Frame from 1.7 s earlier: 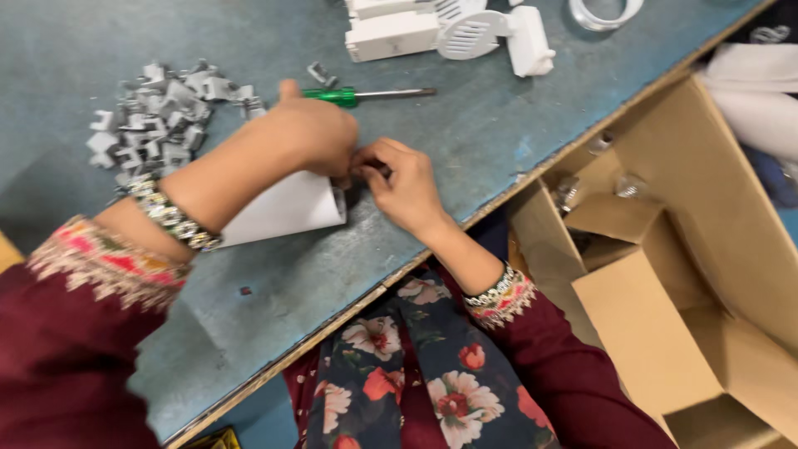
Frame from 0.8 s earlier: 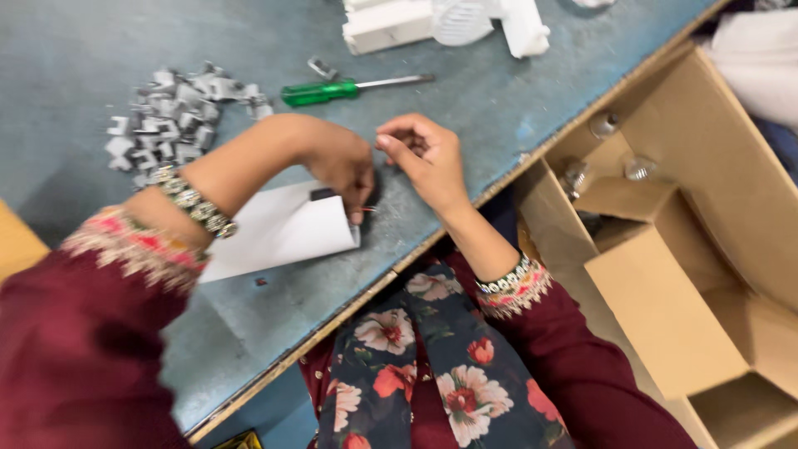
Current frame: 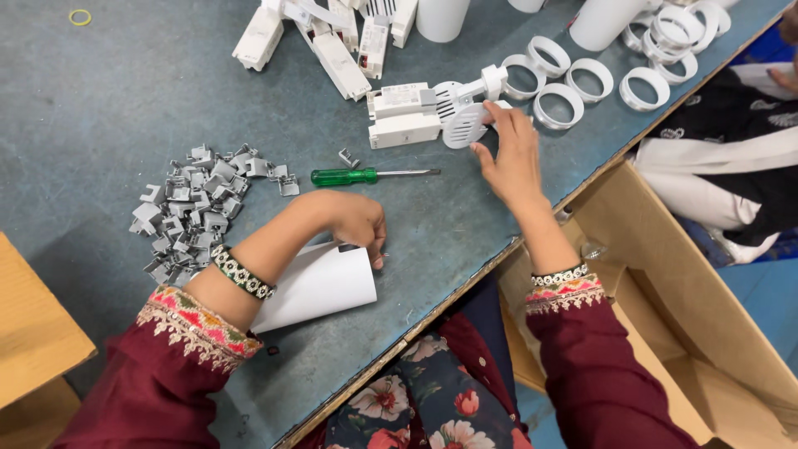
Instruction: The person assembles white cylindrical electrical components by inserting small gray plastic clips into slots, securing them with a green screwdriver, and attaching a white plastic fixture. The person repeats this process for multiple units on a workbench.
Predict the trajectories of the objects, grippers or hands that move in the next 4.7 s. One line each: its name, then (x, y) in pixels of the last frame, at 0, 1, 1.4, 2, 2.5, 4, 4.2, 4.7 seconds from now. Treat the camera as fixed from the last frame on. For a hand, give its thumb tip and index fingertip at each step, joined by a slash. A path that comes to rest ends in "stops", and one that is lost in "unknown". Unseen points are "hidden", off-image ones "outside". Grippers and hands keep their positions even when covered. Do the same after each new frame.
white fixture with driver box and vented cap: (451, 126) (460, 180) (455, 203) (459, 236) stops
green screwdriver: (372, 176) (372, 176) (372, 176) (372, 176) (372, 176) (428, 136) (483, 234) (408, 279)
left hand: (376, 265)/(366, 265) (376, 261)/(363, 256) (383, 264)/(377, 254) (382, 273)/(375, 256) (381, 278)/(377, 260) (389, 251)/(381, 250) (386, 259)/(373, 254) (369, 254)/(385, 258)
right hand: (471, 147)/(483, 103) (448, 239)/(439, 218) (425, 254)/(412, 218) (513, 266)/(517, 249) (529, 245)/(526, 240) (409, 142)/(418, 121) (441, 243)/(449, 227) (399, 280)/(397, 271)

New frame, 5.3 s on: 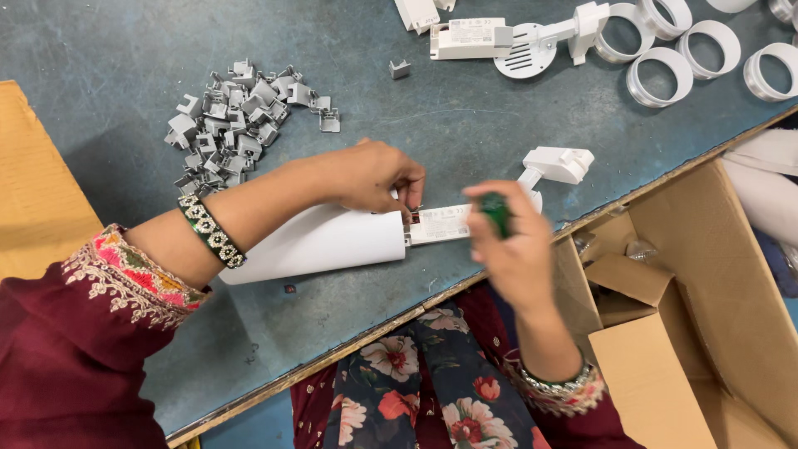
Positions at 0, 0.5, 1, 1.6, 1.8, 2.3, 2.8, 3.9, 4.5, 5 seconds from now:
white cylindrical housing: (314, 242) (318, 253) (310, 276) (310, 275) (310, 275) (308, 272) (310, 268) (316, 262) stops
green screwdriver: (491, 215) (547, 238) (512, 224) (488, 210) (482, 212) (462, 216) (466, 220) (486, 206) (488, 207) (474, 211)
left hand: (408, 225)/(406, 207) (401, 227)/(403, 224) (395, 232)/(394, 226) (395, 228)/(406, 218) (395, 228)/(408, 215) (394, 228)/(407, 215) (393, 219)/(413, 209) (394, 216)/(404, 203) (397, 222)/(413, 210) (401, 219)/(417, 196)
right hand: (467, 211)/(466, 193) (669, 258)/(613, 224) (628, 241)/(561, 194) (572, 228)/(532, 184) (557, 230)/(521, 189) (511, 246)/(486, 193) (520, 243)/(490, 199) (547, 208)/(517, 174) (554, 217)/(520, 179) (518, 232)/(493, 186)

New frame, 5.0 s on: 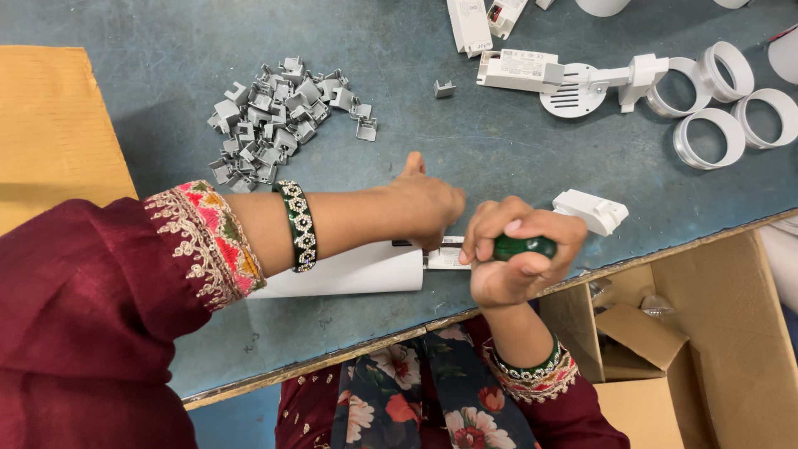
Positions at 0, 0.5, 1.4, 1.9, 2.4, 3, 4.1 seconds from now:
green screwdriver: (499, 247) (500, 241) (518, 239) (521, 237) (516, 241) (510, 245) (504, 243)
right hand: (540, 277)/(521, 226) (539, 262)/(521, 214) (560, 254)/(535, 210) (573, 257)/(546, 209) (550, 260)/(533, 211) (544, 273)/(526, 220) (544, 273)/(525, 218)

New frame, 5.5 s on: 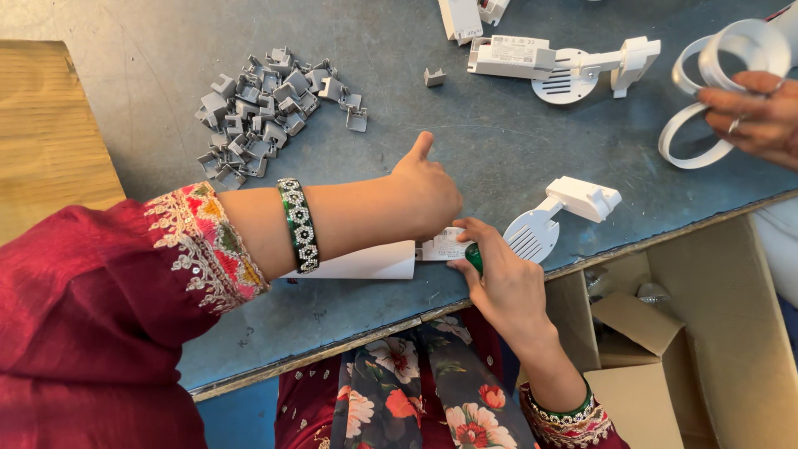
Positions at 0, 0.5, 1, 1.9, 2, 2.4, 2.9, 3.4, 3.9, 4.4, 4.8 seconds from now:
white cylindrical housing: (337, 257) (340, 256) (341, 251) (334, 224) (334, 224) (334, 224) (334, 251) (337, 253) (341, 253) stops
white fixture with driver box and vented cap: (516, 236) (519, 237) (519, 235) (517, 238) (517, 238) (517, 238) (529, 240) stops
green screwdriver: (475, 257) (480, 275) (483, 260) (442, 134) (466, 155) stops
small gray plastic clip: hidden hidden hidden (349, 121) (377, 134) (471, 197) (445, 240) hidden hidden hidden hidden
left hand: (413, 230)/(424, 221) (416, 240)/(420, 220) (414, 228)/(424, 214) (345, 132)/(337, 129) (363, 135)/(369, 145) (453, 204)/(456, 178) (380, 299)/(398, 219) (378, 295)/(398, 219) (380, 290)/(400, 218) stops
right hand: (452, 262)/(466, 222) (461, 258)/(477, 248) (459, 256)/(477, 243) (402, 133)/(393, 86) (407, 165)/(402, 119) (474, 212)/(476, 179) (452, 248)/(444, 222) (446, 253)/(437, 230) (447, 250)/(445, 237) (445, 250)/(448, 235) (433, 254)/(440, 232)

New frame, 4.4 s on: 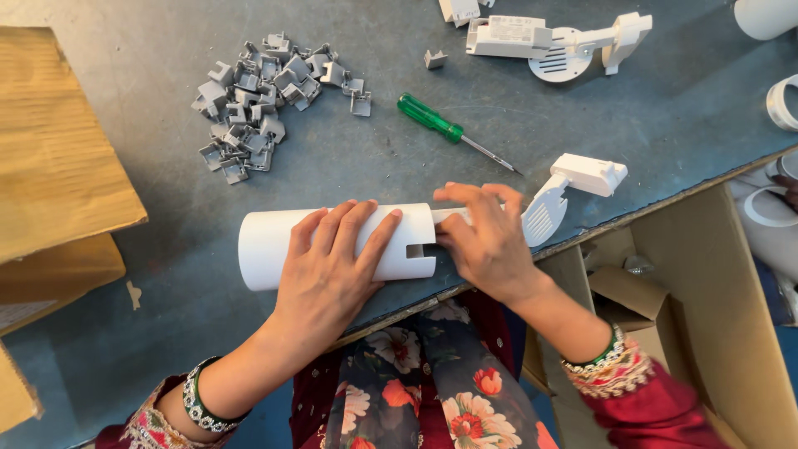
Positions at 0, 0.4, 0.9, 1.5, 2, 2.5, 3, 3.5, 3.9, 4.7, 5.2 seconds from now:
white cylindrical housing: (337, 246) (337, 244) (334, 244) (330, 242) (334, 245) (335, 244) (391, 230) (363, 218) (352, 214) (381, 250) (340, 237)
white fixture with driver box and vented cap: (524, 217) (521, 216) (518, 212) (522, 218) (526, 225) (522, 224) (485, 215) (420, 208) (418, 199) (282, 366) hidden
small gray plastic clip: hidden hidden hidden hidden hidden (436, 232) (404, 224) hidden hidden hidden hidden
left hand: (379, 282)/(395, 210) (379, 278)/(393, 204) (377, 281)/(391, 204) (378, 281)/(391, 205) (378, 287)/(391, 209) (372, 286)/(393, 208) (388, 292)/(365, 178) (371, 278)/(333, 166) (364, 276)/(324, 166) (376, 293)/(350, 185) (339, 294)/(335, 195)
right hand: (440, 237)/(444, 222) (429, 241)/(434, 219) (423, 247)/(433, 216) (419, 247)/(433, 216) (427, 250)/(434, 221) (492, 247)/(484, 216) (489, 232)/(464, 171) (497, 208)/(473, 127) (434, 233)/(462, 136) (358, 238)/(324, 199) (242, 307)/(71, 170)

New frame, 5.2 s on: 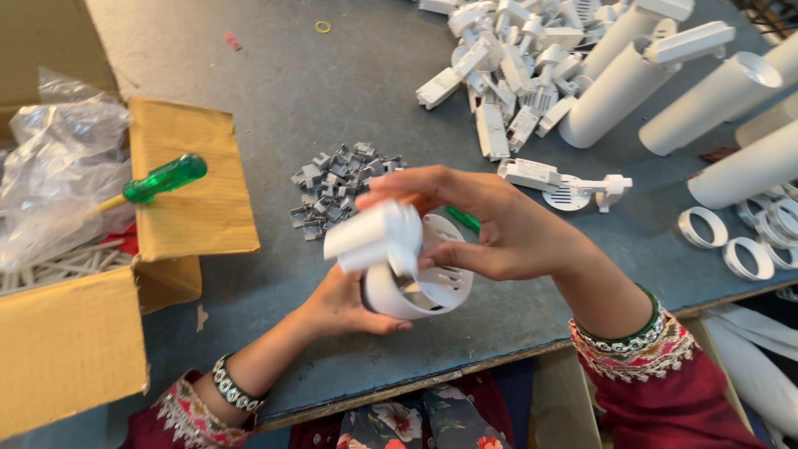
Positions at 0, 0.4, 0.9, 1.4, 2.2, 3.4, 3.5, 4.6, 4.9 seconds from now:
white cylindrical housing: (414, 274) (388, 280) (387, 261) (425, 206) (390, 35) (415, 44) stops
white fixture with driver box and vented cap: (411, 252) (375, 257) (384, 241) (385, 167) outside outside outside hidden hidden
white fixture with driver box and vented cap: (564, 186) (564, 186) (564, 186) (564, 186) (564, 186) (564, 186) (564, 186) (540, 268) (509, 243)
left hand: (400, 328)/(402, 250) (395, 325)/(383, 239) (387, 323)/(375, 233) (398, 253)/(373, 179) (407, 47)/(363, 12) (375, 226)/(374, 201) (376, 229)/(377, 208) (377, 222)/(378, 208) (374, 253)/(378, 235)
right hand: (409, 271)/(367, 179) (390, 247)/(385, 231) (435, 312)/(432, 298) (517, 366)/(514, 353) (558, 292)/(524, 303) (538, 246)/(543, 245) (537, 212)/(550, 201) (518, 297)/(520, 259) (497, 250)/(502, 216)

